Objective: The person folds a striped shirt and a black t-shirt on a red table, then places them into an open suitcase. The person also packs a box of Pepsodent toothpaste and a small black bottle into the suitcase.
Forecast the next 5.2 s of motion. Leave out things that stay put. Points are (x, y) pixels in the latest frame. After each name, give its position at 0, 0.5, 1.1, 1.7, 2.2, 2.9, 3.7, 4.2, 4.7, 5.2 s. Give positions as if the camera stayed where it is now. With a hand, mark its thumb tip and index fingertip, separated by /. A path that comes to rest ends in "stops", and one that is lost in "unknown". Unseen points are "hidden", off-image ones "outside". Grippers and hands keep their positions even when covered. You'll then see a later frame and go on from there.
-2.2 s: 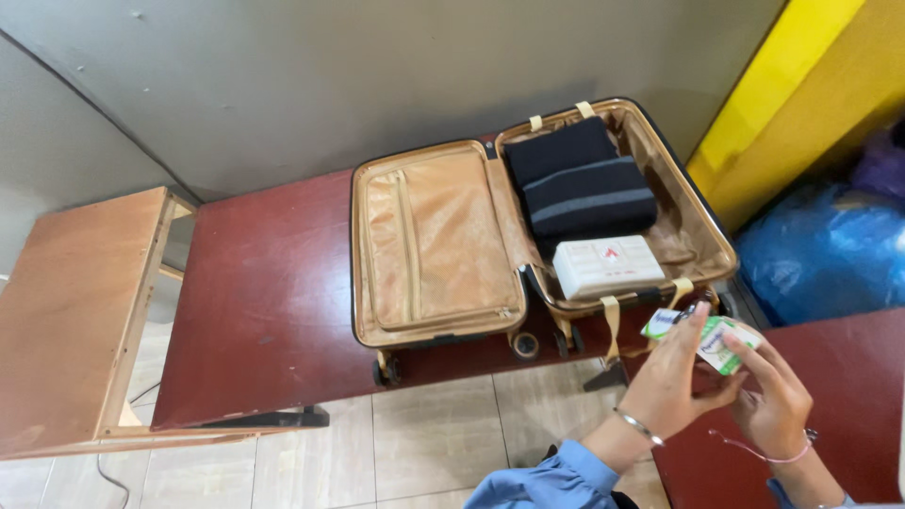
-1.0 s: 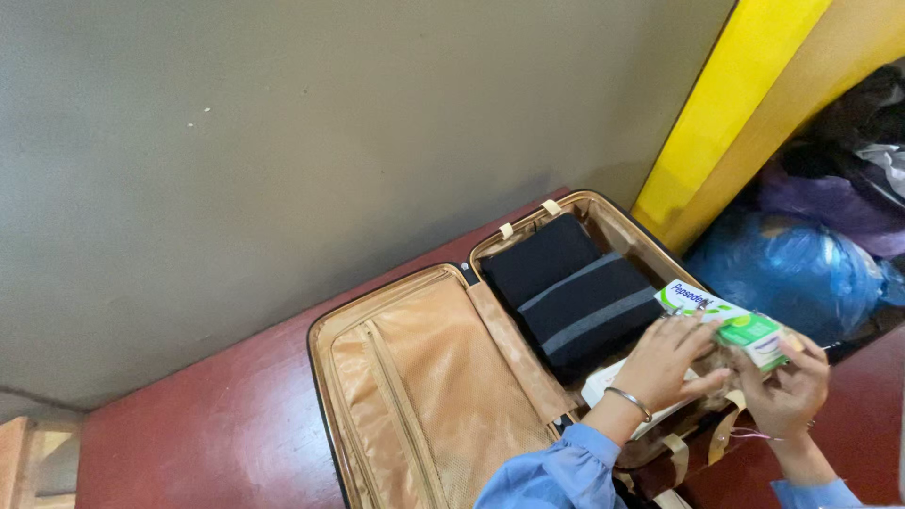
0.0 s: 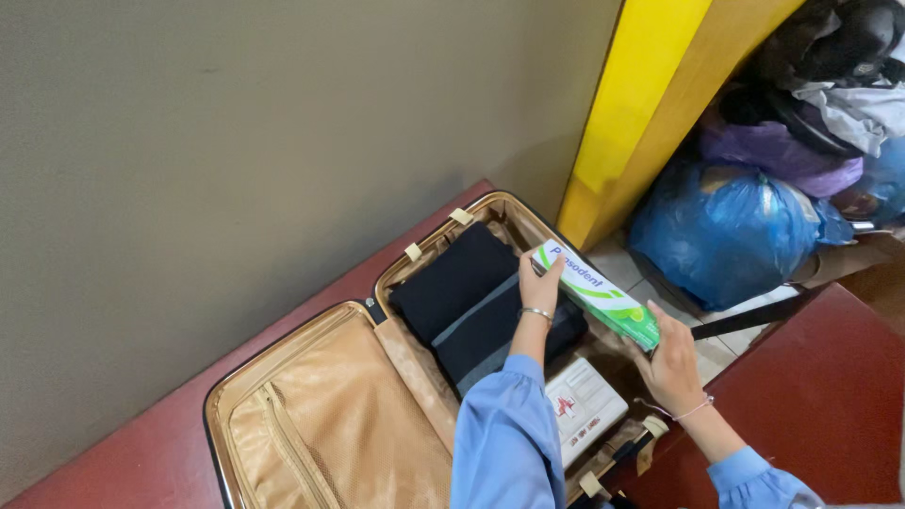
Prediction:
Pepsodent toothpaste box: (595, 294) (579, 294) (582, 296) (576, 291) (574, 287) (571, 281) (574, 279) (579, 298) stops
white first aid box: (580, 409) (580, 409) (580, 409) (580, 409) (573, 406) (574, 380) (567, 372) (560, 370) (565, 374) (561, 380)
left hand: (563, 258)/(546, 251) (557, 265)/(540, 251) (560, 271)/(537, 258) (558, 267)/(533, 242) (592, 444)/(551, 372) (585, 426)/(554, 351) (583, 416)/(575, 364) (583, 402)/(567, 363) (586, 407)/(566, 369) (616, 465)/(623, 425)
right hand: (626, 341)/(653, 303) (623, 346)/(610, 306) (603, 351)/(606, 310) (617, 339)/(604, 317) (618, 336)/(605, 316) (617, 333)/(600, 309) (627, 339)/(599, 306) (583, 376)/(575, 331) (602, 377)/(606, 334) (655, 433)/(657, 398)

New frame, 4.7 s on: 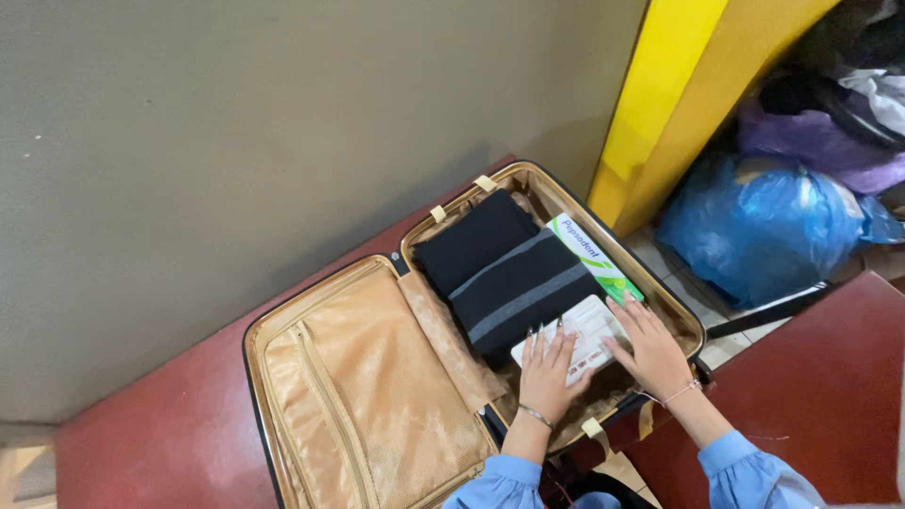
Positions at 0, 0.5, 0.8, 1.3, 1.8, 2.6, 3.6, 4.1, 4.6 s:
white first aid box: (574, 344) (580, 364) stops
left hand: (590, 369)/(573, 332) (618, 426)/(625, 387) (594, 439)/(602, 400) (632, 474)/(629, 438) outside outside outside outside outside
right hand: (606, 341)/(612, 300) (655, 393)/(658, 360) (644, 450)/(661, 404) outside outside outside outside outside outside

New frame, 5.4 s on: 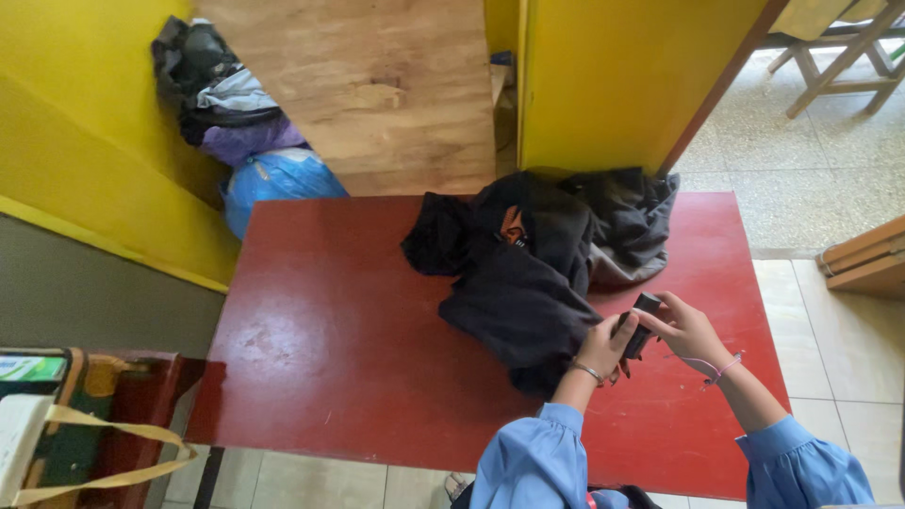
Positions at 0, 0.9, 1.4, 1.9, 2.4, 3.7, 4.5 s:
white first aid box: (17, 441) (17, 441) (17, 441) (17, 441) (17, 441) (67, 401) (24, 395)
small black bottle: (638, 325) (369, 367) (170, 433) (57, 422) outside (73, 329) (18, 335)
left hand: (631, 317)/(636, 331) (325, 368)/(373, 368) (125, 451)/(151, 417) (61, 418)/(86, 392) (2, 410)/(31, 396) (92, 352)/(81, 346) (85, 360)/(43, 332)
right hand: (643, 315)/(646, 301) (389, 379)/(386, 350) (211, 397)/(209, 400) (71, 400)/(84, 384) (31, 392)/(36, 381) (92, 318)/(107, 298) (74, 336)/(60, 317)

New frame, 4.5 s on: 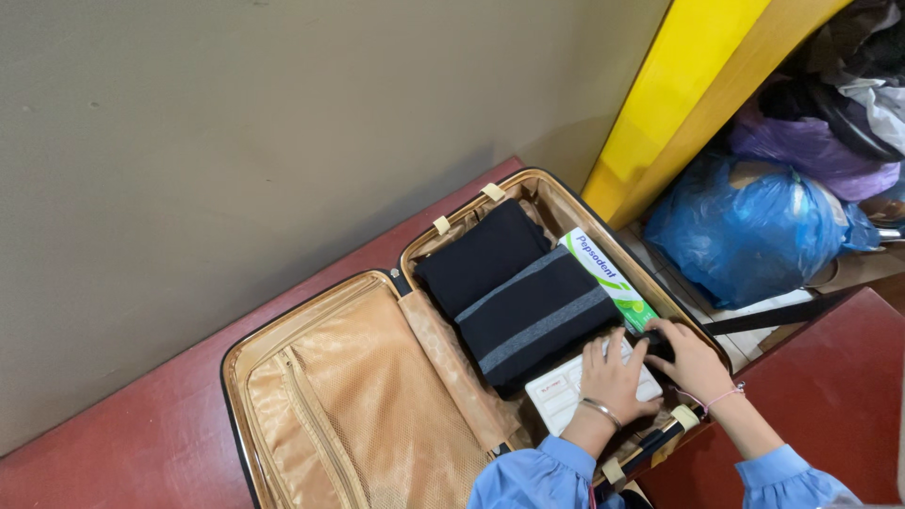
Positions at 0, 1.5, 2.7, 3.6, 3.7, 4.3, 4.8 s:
small black bottle: (655, 344) (632, 343) (638, 369) stops
left hand: (657, 407)/(645, 340) (642, 401)/(618, 350) (614, 477)/(591, 442) (633, 508)/(592, 454) outside/(590, 458) outside outside
right hand: (650, 358)/(649, 325) (636, 359)/(651, 336) (686, 438)/(675, 399) (683, 506)/(692, 446) outside/(715, 466) outside outside

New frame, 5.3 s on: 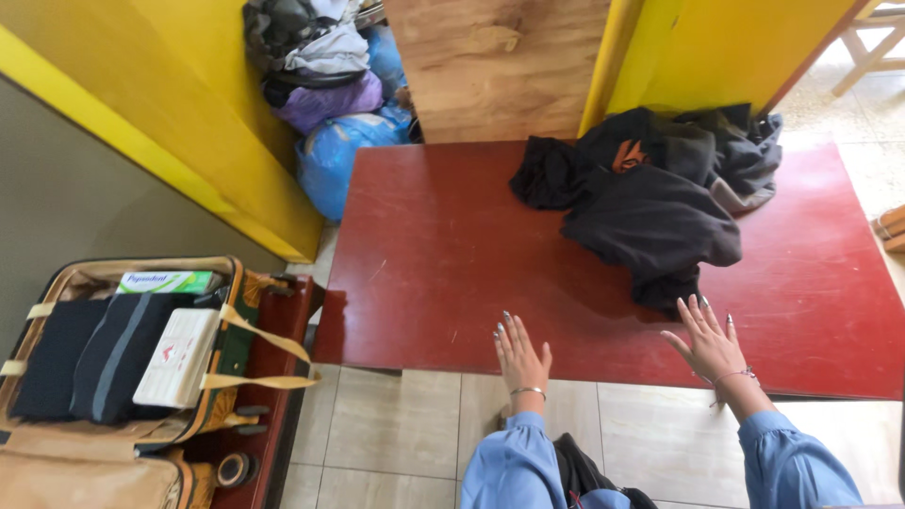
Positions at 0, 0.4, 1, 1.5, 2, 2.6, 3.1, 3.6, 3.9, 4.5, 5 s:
plain black t-shirt: (653, 223) (653, 223) (645, 242) (660, 225) (620, 238) (630, 222) (639, 203) (561, 96) (500, 160) (493, 241) (497, 224)
left hand: (546, 342)/(513, 314) (586, 314)/(563, 285) (673, 254)/(647, 256) (633, 180)/(648, 173) (509, 155)/(527, 150) (489, 198)/(495, 187) (506, 136)/(498, 91) (322, 43)/(325, 22) (362, 181)/(370, 152) (439, 313)/(443, 312) (459, 276)/(460, 248)
right hand: (658, 334)/(677, 292) (687, 308)/(714, 272) (731, 224)/(719, 224) (697, 212)/(720, 145) (704, 199)/(706, 204) (795, 169)/(814, 165) (791, 95)/(815, 86) (665, 106)/(679, 86) (621, 173)/(619, 154) (569, 291)/(566, 280) (482, 286)/(481, 279)

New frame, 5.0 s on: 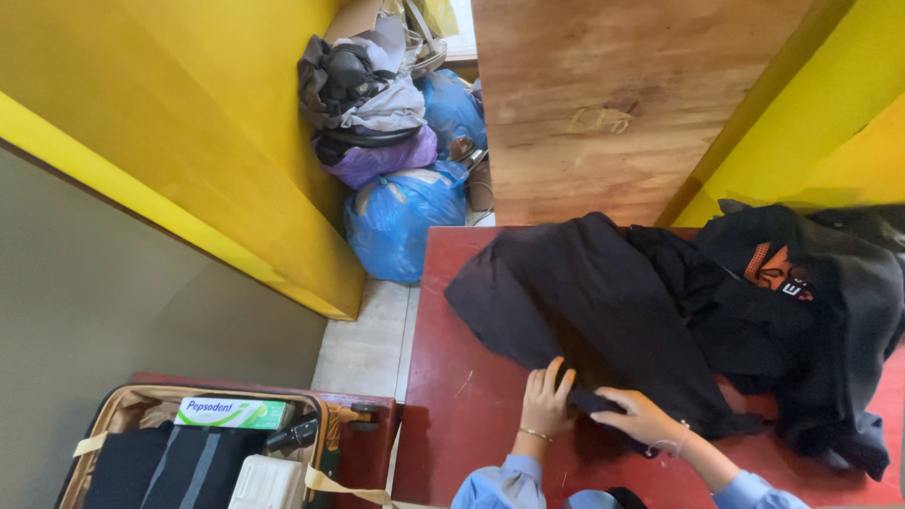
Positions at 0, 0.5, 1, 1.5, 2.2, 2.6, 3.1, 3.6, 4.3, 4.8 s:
plain black t-shirt: (587, 318) (603, 336) (594, 316) (621, 159) (555, 321) (557, 332) stops
left hand: (568, 402)/(571, 372) (549, 383)/(538, 351) (503, 342)/(497, 327) (526, 205)/(493, 155) (471, 399)/(471, 386) (502, 449)/(480, 449) (496, 410)/(480, 380) (493, 374)/(482, 346) (472, 366)/(454, 340) (457, 364)/(433, 346)
right hand: (598, 416)/(590, 402) (629, 432)/(633, 364) (633, 342)/(648, 364) (737, 173)/(758, 145) (689, 413)/(668, 388) (673, 459)/(712, 454) (635, 421)/(647, 382) (584, 381)/(590, 347) (587, 371)/(595, 339) (653, 351)/(665, 339)

